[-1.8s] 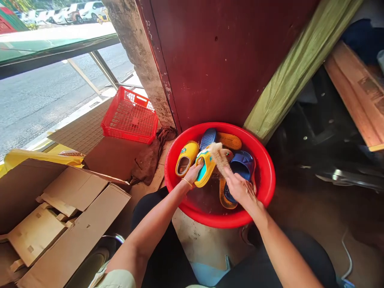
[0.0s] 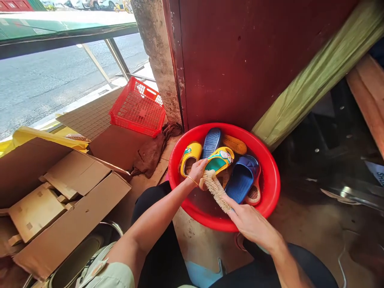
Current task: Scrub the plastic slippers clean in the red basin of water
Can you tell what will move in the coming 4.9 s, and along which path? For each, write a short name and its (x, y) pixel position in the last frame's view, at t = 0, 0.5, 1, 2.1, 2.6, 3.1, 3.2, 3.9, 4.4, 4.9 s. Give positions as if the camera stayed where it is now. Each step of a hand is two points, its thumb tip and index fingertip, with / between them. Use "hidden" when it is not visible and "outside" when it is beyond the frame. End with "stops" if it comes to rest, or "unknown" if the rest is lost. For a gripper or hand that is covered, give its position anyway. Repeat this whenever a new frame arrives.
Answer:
long-handled scrub brush: (221, 197) (216, 195) (219, 199) (226, 201) (232, 183) (221, 188) (225, 184) (220, 170) (217, 188) (216, 182)
yellow slipper with teal insole: (217, 162) (216, 156) (202, 139) (191, 150) stops
yellow slipper with green dinosaur: (190, 158) (190, 158) (190, 158) (191, 168) (204, 167) (202, 171) (200, 170) (206, 167) (207, 161) (209, 162)
left hand: (209, 159)/(211, 164) (208, 158)/(209, 158) (200, 151)/(200, 145) (185, 166)/(185, 157) (198, 167)/(196, 153) (204, 173)/(197, 159) (203, 169)/(198, 158) (205, 174)/(204, 155) (205, 157)/(203, 154) unknown
right hand: (231, 207)/(223, 191) (224, 205)/(217, 190) (229, 212)/(218, 197) (234, 213)/(225, 201) (237, 197)/(232, 186) (224, 195)/(219, 185) (228, 195)/(222, 184) (224, 184)/(220, 172) (223, 202)/(216, 188) (214, 179)/(212, 171)

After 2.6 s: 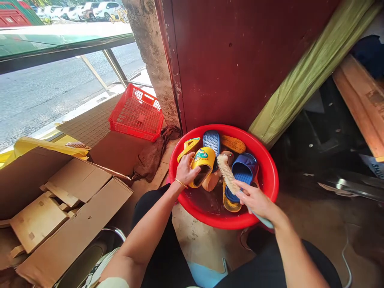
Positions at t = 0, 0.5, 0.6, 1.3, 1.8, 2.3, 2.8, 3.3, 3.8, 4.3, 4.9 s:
long-handled scrub brush: (231, 181) (221, 187) (225, 182) (219, 170) (217, 186) (216, 181) (215, 190) (218, 188) (218, 187) (217, 185) (217, 184)
yellow slipper with green dinosaur: (202, 166) (201, 171) (199, 169) (205, 166) (206, 160) stops
left hand: (197, 168)/(195, 154) (203, 173)/(196, 160) (203, 169)/(197, 159) (204, 174)/(202, 156) (204, 158)/(202, 155) unknown
right hand: (237, 194)/(231, 184) (224, 193)/(219, 184) (228, 193)/(222, 183) (223, 183)/(219, 172) (223, 201)/(216, 188) (213, 179)/(211, 171) (218, 196)/(213, 186) (217, 190)/(212, 182) (224, 195)/(217, 184) (222, 193)/(217, 184) (216, 185)/(211, 178)

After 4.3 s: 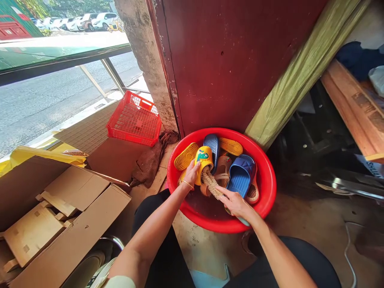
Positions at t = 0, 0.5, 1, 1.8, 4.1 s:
long-handled scrub brush: (215, 189) (215, 187) (213, 192) (220, 200) (216, 189)
right hand: (220, 196)/(215, 187) (214, 188)/(209, 182) (218, 202)/(212, 191) (228, 213)/(218, 203) (219, 195)/(213, 187)

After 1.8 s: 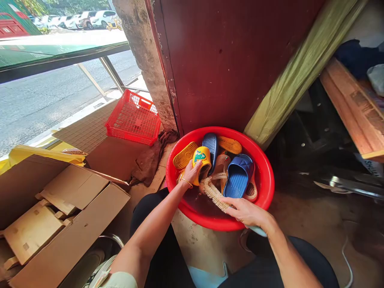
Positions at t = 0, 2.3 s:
long-handled scrub brush: (218, 198) (215, 187)
right hand: (226, 211)/(217, 201) (218, 193)/(212, 185)

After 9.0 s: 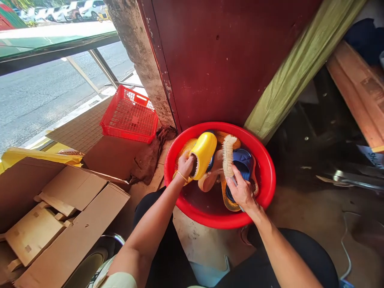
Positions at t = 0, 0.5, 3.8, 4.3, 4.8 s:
long-handled scrub brush: (229, 161) (231, 164) (218, 190) (214, 204) (211, 189)
yellow slipper with green dinosaur: (202, 154) (189, 151) (190, 155) stops
blue plastic slipper: (211, 160) (211, 160) (213, 170) (210, 167) (207, 165)
left hand: (196, 153)/(196, 154) (198, 155)/(196, 148) (206, 176)/(209, 177) unknown
right hand: (229, 179)/(230, 165) (232, 178)/(232, 166) (222, 204)/(219, 190) (223, 216)/(217, 199) (224, 207)/(217, 189)

